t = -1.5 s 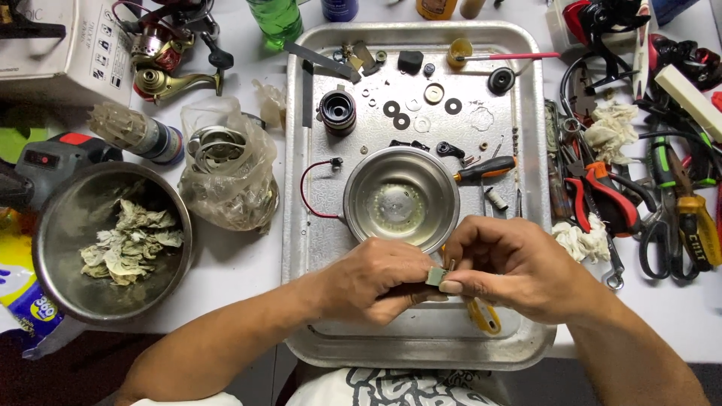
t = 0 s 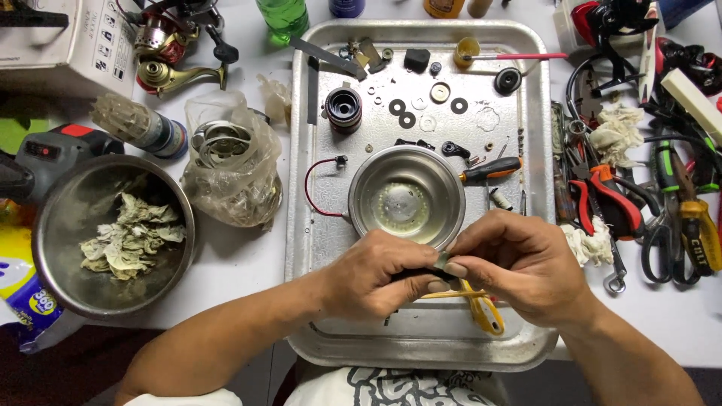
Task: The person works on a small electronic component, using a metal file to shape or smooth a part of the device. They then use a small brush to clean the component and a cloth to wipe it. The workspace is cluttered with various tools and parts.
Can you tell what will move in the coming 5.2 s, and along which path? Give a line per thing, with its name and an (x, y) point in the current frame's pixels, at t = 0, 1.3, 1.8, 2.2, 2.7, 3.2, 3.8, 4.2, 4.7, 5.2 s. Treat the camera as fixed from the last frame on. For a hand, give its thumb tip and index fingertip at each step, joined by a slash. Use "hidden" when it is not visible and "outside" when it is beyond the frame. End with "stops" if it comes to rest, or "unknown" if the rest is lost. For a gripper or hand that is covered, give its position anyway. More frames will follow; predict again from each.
black reel handle with metal pin: (420, 272) (406, 248) (408, 253) (410, 258) (415, 260) (415, 258) (415, 260) (414, 256) (416, 261) (417, 263)
small gray-green piece of sandpaper: (442, 262) (482, 237) (461, 242) (429, 246) (432, 248) (430, 247) (433, 249) (449, 242) (433, 251) (429, 253)
left hand: (442, 285)/(447, 287) (423, 261)/(436, 265) (426, 267)/(436, 265) (430, 268)/(428, 270) (435, 275)/(433, 273) (435, 271)/(431, 276) (435, 274)/(437, 275) (432, 269)/(441, 270) (435, 276)/(436, 273) (435, 276)/(447, 271)
right hand: (458, 267)/(456, 254) (499, 236)/(493, 225) (476, 241)/(474, 233) (441, 249)/(442, 238) (448, 253)/(446, 238) (448, 254)/(443, 238) (449, 256)/(445, 240) (466, 244)/(461, 233) (448, 256)/(446, 240) (443, 257)/(442, 242)

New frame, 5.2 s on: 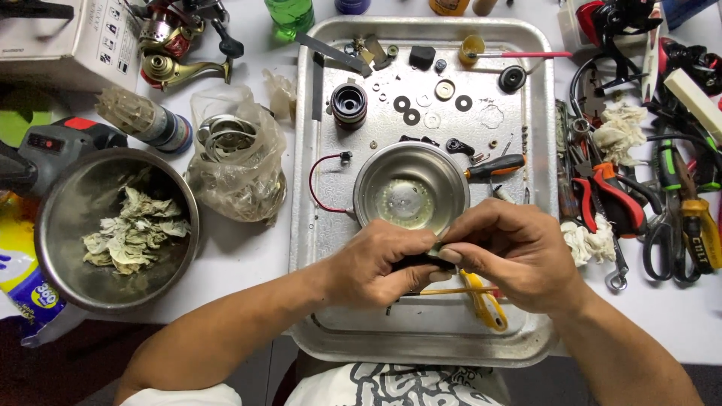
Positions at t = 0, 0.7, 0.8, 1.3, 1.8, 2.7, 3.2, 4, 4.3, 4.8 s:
small gray-green piece of sandpaper: (437, 250) (467, 243) (460, 245) (440, 259) (436, 258) (456, 255) (452, 250) (437, 256) (443, 253) (456, 249)
right hand: (450, 255)/(449, 240) (483, 248)/(480, 234) (476, 248)/(473, 237) (454, 262)/(454, 247) (447, 266)/(447, 248) (463, 260)/(465, 245) (467, 253)/(467, 238) (449, 261)/(453, 244) (457, 258)/(457, 241) (470, 255)/(474, 237)

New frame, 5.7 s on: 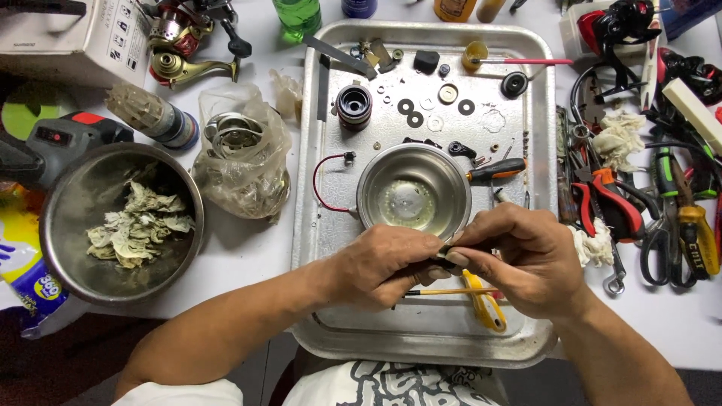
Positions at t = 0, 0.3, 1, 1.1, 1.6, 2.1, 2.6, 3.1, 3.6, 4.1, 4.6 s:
small gray-green piece of sandpaper: (443, 251) (462, 239) (439, 250) (444, 251) (444, 252) (443, 253) (444, 255) (444, 257) (468, 236) (446, 246) (445, 255)
left hand: (435, 272)/(456, 263) (441, 272)/(452, 253) (441, 275)/(450, 266) (440, 275)/(453, 264) (439, 274)/(453, 267) (438, 273)/(455, 267) (441, 273)/(453, 269) (436, 275)/(450, 273) (442, 276)/(454, 260) (443, 270)/(455, 262) (440, 278)/(441, 278)
right hand: (460, 259)/(463, 242) (472, 248)/(478, 234) (451, 260)/(457, 241) (455, 261)/(459, 243) (455, 261)/(457, 244) (455, 260)/(456, 243) (455, 263)/(457, 243) (453, 263)/(454, 245) (483, 248)/(482, 223) (457, 256)/(461, 241) (458, 262)/(462, 243)

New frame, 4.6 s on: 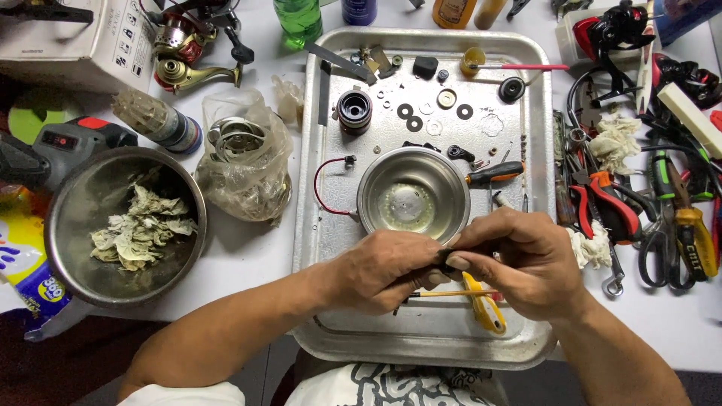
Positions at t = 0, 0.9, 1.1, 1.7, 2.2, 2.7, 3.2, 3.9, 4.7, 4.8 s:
small gray-green piece of sandpaper: (444, 256) (453, 242) (457, 237) (456, 241) (447, 254) (440, 258) (440, 262) (466, 247) (447, 261) (439, 263)
left hand: (439, 278)/(441, 278) (440, 276)/(454, 261) (442, 271)/(455, 249) (443, 273)/(452, 256) (444, 273)/(452, 263) (437, 272)/(435, 278) (440, 272)/(434, 283) (440, 272)/(455, 259) (434, 269)/(438, 277) (442, 277)/(442, 278)
right hand: (458, 263)/(461, 244) (462, 249)/(453, 234) (463, 242)/(458, 235) (473, 245)/(465, 232) (457, 257)/(455, 240) (449, 266)/(445, 248) (449, 271)/(445, 257) (481, 255)/(477, 234) (456, 266)/(452, 250) (450, 271)/(442, 254)

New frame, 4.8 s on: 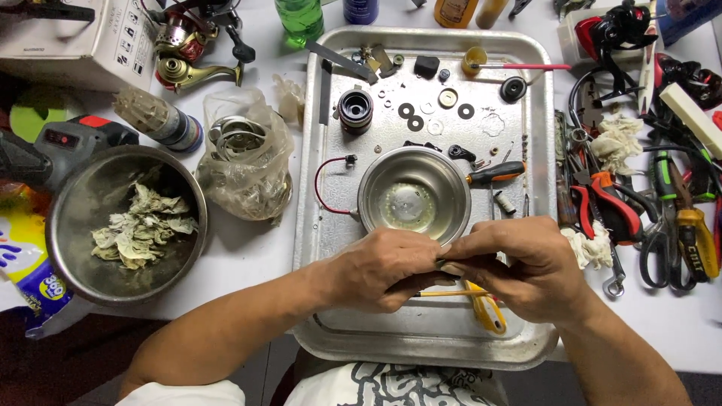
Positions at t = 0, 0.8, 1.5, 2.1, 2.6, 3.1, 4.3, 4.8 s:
small gray-green piece of sandpaper: (440, 263) (465, 245) (445, 261) (440, 262) (438, 262) (464, 251) (461, 248) (456, 246)
left hand: (443, 277)/(442, 278) (438, 273)/(452, 257) (437, 273)/(449, 273) (443, 279)/(435, 283) (440, 274)/(433, 285) (437, 277)/(451, 264) stops
right hand: (451, 271)/(443, 254) (480, 252)/(478, 232) (455, 266)/(452, 251) (449, 269)/(446, 250) (444, 271)/(445, 254) (478, 255)/(476, 238) (475, 259)/(470, 234) (464, 249)/(455, 236)

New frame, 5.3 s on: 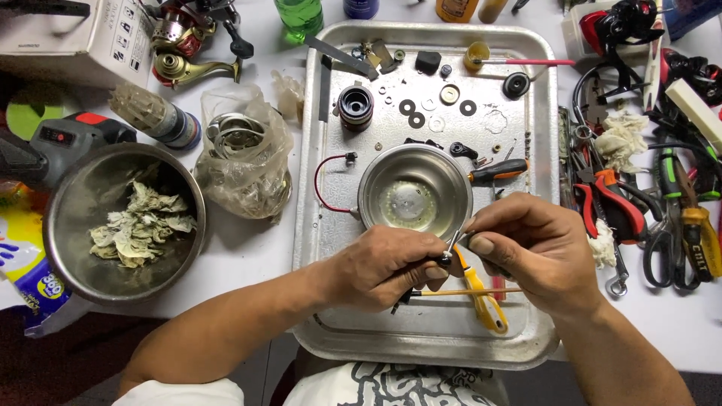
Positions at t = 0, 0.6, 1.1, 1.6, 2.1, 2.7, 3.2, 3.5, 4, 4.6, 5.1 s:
black reel handle with metal pin: (434, 259) (437, 272) (438, 272) (438, 264) (438, 265) (433, 280) (434, 281) (434, 280) (442, 283) stops
small gray-green piece of sandpaper: (465, 240) (449, 261) (450, 260) (463, 252) (458, 259) (444, 267) (443, 266) (440, 267) (483, 264) (462, 276) (460, 276)
left hand: (441, 275)/(456, 264) (437, 278)/(442, 279) (438, 282)/(445, 277) (436, 275)/(455, 261) (438, 276)/(454, 264) (441, 287)/(466, 274) (443, 286)/(463, 277) (444, 286)/(456, 276) (440, 281)/(449, 278) (441, 295)/(454, 272) (438, 293)/(450, 280)
right hand: (478, 241)/(473, 229) (462, 268)/(458, 249) (461, 269)/(458, 248) (477, 256)/(474, 241) (473, 268)/(471, 247) (458, 272)/(451, 255) (452, 270)/(451, 256) (451, 272)/(451, 256) (496, 264)/(487, 251) (483, 277)/(473, 269) (479, 277)/(477, 269)

